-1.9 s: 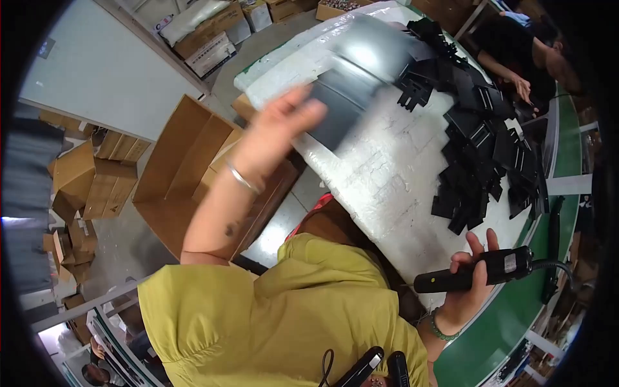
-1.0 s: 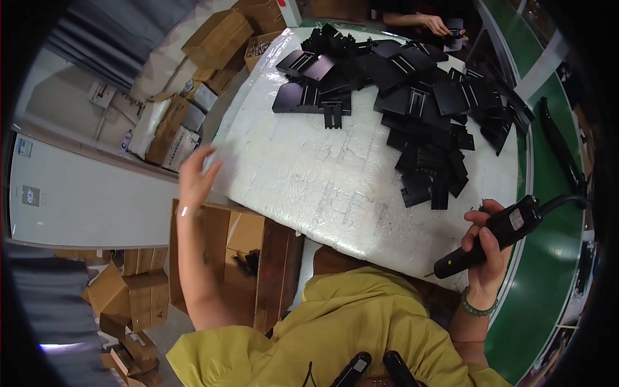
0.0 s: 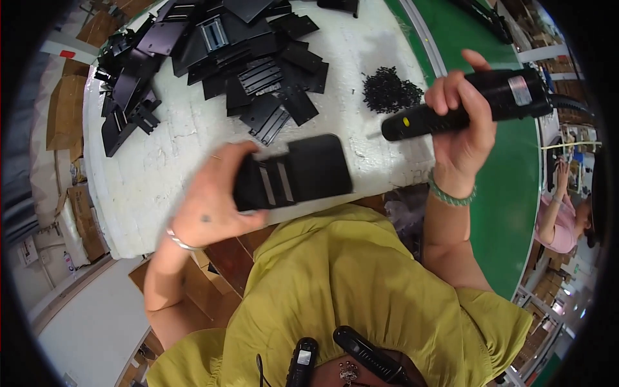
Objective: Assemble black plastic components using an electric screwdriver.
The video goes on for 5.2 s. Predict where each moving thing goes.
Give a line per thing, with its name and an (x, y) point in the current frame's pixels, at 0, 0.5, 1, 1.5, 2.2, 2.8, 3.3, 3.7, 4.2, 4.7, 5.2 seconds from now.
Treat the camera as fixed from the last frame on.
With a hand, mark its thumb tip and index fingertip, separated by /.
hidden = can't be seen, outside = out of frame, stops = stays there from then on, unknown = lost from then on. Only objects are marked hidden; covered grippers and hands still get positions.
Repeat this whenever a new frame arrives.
black electric screwdriver: (464, 104) (458, 67) (490, 148) (474, 182) (473, 164) (477, 169) (463, 162) (460, 163) (461, 160) (461, 158) (440, 168)
black plastic base panel: (286, 177) (307, 172) (304, 175) (304, 175) (304, 175) (304, 175) (304, 175) (307, 175) (306, 173) (308, 172) (314, 168)
small black cover plate: (299, 104) (299, 104) (299, 104) (299, 104) (299, 104) (303, 124) (281, 152) (304, 183) (305, 179) (306, 177) (312, 172)
left hand: (258, 207)/(254, 147) (295, 193)/(294, 141) (358, 133)/(351, 124) (330, 151)/(354, 123) (256, 88)/(271, 77) (304, 121)/(294, 108) (266, 148)/(271, 121) (301, 169)/(318, 154) (300, 160)/(315, 146) (301, 165)/(319, 142) (320, 172)/(306, 146)
right hand: (465, 85)/(459, 52) (452, 44)/(455, 22) (541, 176)/(567, 109) (474, 211)/(520, 150) (520, 175)/(544, 109) (517, 187)/(536, 127) (518, 174)/(533, 127) (506, 185)/(528, 143) unknown

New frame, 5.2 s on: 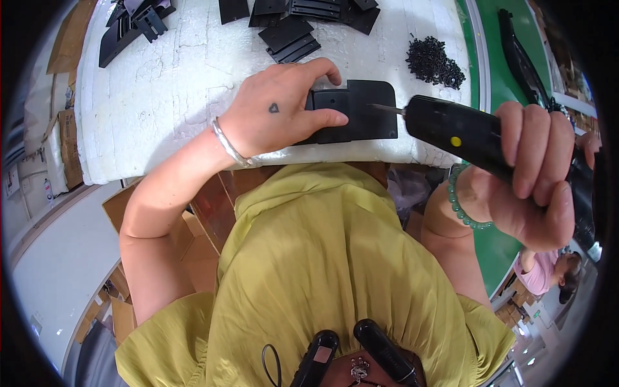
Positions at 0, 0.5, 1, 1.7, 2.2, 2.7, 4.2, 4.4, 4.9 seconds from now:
black electric screwdriver: (503, 147) (469, 130) (444, 102) (408, 89) (510, 83) (512, 24) (451, 201) (445, 202) (407, 231)
small black cover plate: (331, 114) (347, 111) (349, 111) (351, 111) (344, 113) (337, 115) (343, 114) stops
left hand: (338, 118)/(328, 85) (356, 113)/(343, 83) (351, 115)/(351, 79) (355, 119)/(349, 73) (351, 127)/(338, 81) (336, 120)/(341, 63) (340, 118)/(338, 83) stops
right hand: (557, 210)/(589, 154) (489, 163)/(540, 59) (449, 116)/(483, 57) (427, 118)/(445, 30) unknown

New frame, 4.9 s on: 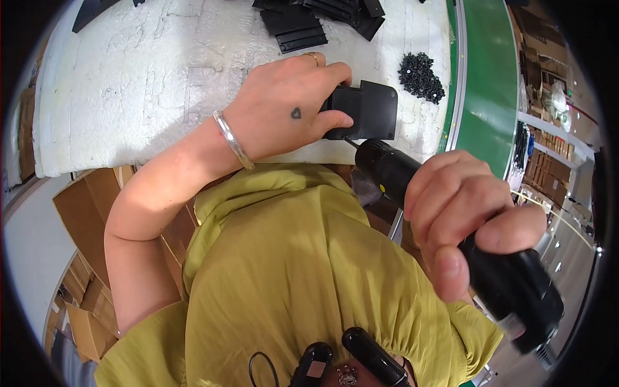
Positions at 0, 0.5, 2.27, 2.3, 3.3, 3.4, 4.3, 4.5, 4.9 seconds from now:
black electric screwdriver: (459, 232) (412, 249) (500, 148) (507, 147) (478, 160) (480, 163) (507, 153) (517, 171) (524, 178)
black plastic base panel: (343, 111) (359, 111) (405, 115) (414, 113) (53, 109) stops
black plastic base panel: outside outside outside outside outside outside (323, 105) (325, 120) (325, 120)
left hand: (342, 118)/(343, 82) (347, 113)/(349, 81) (104, 4)/outside (87, 10)/outside outside outside (337, 106)/(366, 60) (398, 100)/(419, 86) (426, 97)/(433, 92)
right hand: (422, 264)/(487, 241) (356, 293)/(416, 275) (451, 171)/(463, 85) (462, 171)/(467, 79) (443, 144)/(480, 121) (460, 151)/(486, 130) (516, 142)/(527, 135) (531, 175)/(548, 164) (538, 193)/(560, 178)

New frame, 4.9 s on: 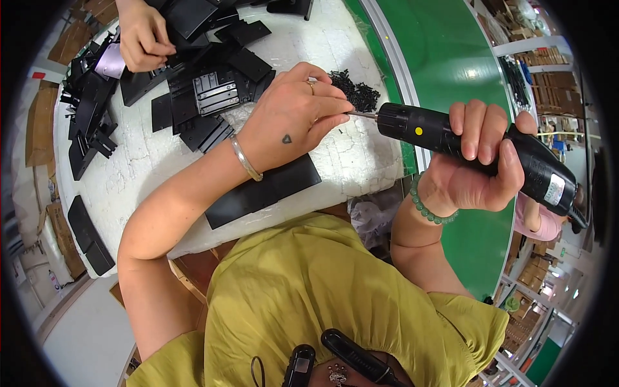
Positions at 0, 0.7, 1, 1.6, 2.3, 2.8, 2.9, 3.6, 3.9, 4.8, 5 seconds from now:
black electric screwdriver: (479, 145) (435, 168) (412, 186) (285, 209) (226, 212) (430, 123) (429, 119) (448, 184) (410, 240) (274, 279) (264, 277)
black plastic base panel: (263, 191) (263, 191) (263, 191) (257, 183) (256, 185) (252, 185) (248, 186) (240, 191) (240, 191) (258, 183) (258, 182)
left hand: (342, 118)/(346, 108) (311, 128)/(314, 104) (227, 106)/(225, 82) (257, 181)/(248, 156) (261, 177)/(254, 157) (250, 182)/(240, 156) (252, 178)/(238, 150) (319, 162)/(315, 148) (301, 191)/(306, 176) (263, 180)/(248, 155) (265, 179)/(250, 154)
right hand: (509, 153)/(532, 111) (459, 191)/(506, 137) (442, 203)/(496, 136) (315, 228)/(281, 169) (218, 217)/(213, 173) (430, 110)/(437, 58) (415, 102)/(426, 69) (500, 198)/(533, 147) (436, 293)/(479, 269) (269, 299)/(282, 283) (258, 296)/(271, 279)

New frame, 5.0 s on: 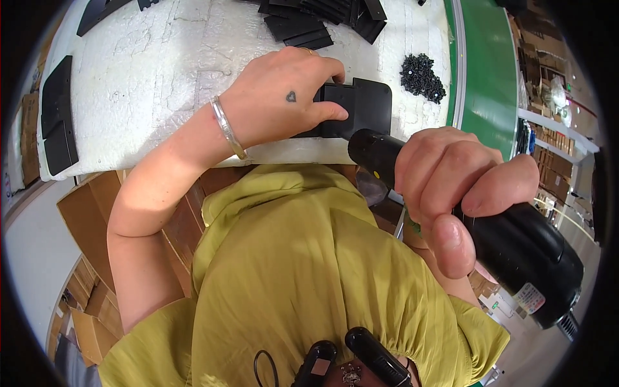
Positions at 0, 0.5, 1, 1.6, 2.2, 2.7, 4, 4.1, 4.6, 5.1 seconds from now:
black electric screwdriver: (466, 205) (511, 154) (487, 162) (434, 92) (484, 96) (508, 169) (510, 113) (516, 122) (539, 156) (534, 160)
black plastic base panel: (58, 116) (58, 116) (58, 116) (73, 86) hidden hidden hidden hidden hidden hidden
black plastic base panel: (336, 109) (380, 31) (420, 147) (58, 113) hidden hidden hidden hidden hidden hidden
black plastic base panel: hidden outside outside outside outside outside (355, 120) stops
left hand: (341, 110)/(333, 78) (361, 65)/(339, 12) (256, 160)/(313, 104) (57, 146)/(65, 142) (56, 189)/(49, 186) outside (388, 89)/(391, 65) (395, 89)/(398, 67) (409, 93)/(409, 85) (385, 103)/(408, 89)
right hand: (423, 234)/(477, 207) (537, 159)/(536, 96) (430, 188)/(462, 95) (431, 67)/(417, 19) (472, 83)/(457, 39) (513, 162)/(515, 132) (510, 97)/(518, 82) (520, 109)/(528, 92) (544, 170)/(567, 149) (548, 198)/(579, 170)

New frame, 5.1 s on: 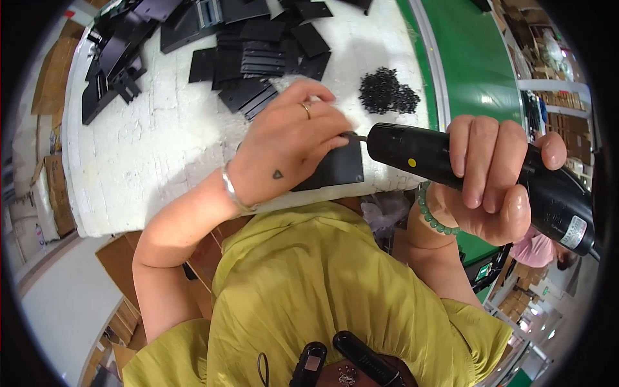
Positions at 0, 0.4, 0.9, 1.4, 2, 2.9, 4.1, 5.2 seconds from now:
black electric screwdriver: (479, 169) (413, 182) (371, 191) (443, 154) (488, 124) (508, 167) (366, 219) (419, 136)
black plastic base panel: (309, 169) (304, 163) (308, 163) (308, 162) (311, 140) (297, 140) (298, 145) (324, 114)
left hand: (334, 142)/(349, 123) (301, 158)/(295, 124) (311, 159)/(308, 136) (308, 158)/(302, 136) (313, 150)/(310, 124) (375, 110)/(385, 107) (306, 140)/(294, 113) (301, 126)/(321, 72)
right hand: (512, 213)/(558, 157) (423, 207)/(473, 128) (338, 201)/(384, 154) (360, 166)/(405, 116) (474, 101)/(491, 87) (521, 188)/(549, 167) (351, 236)/(398, 203) (342, 166)/(372, 99)

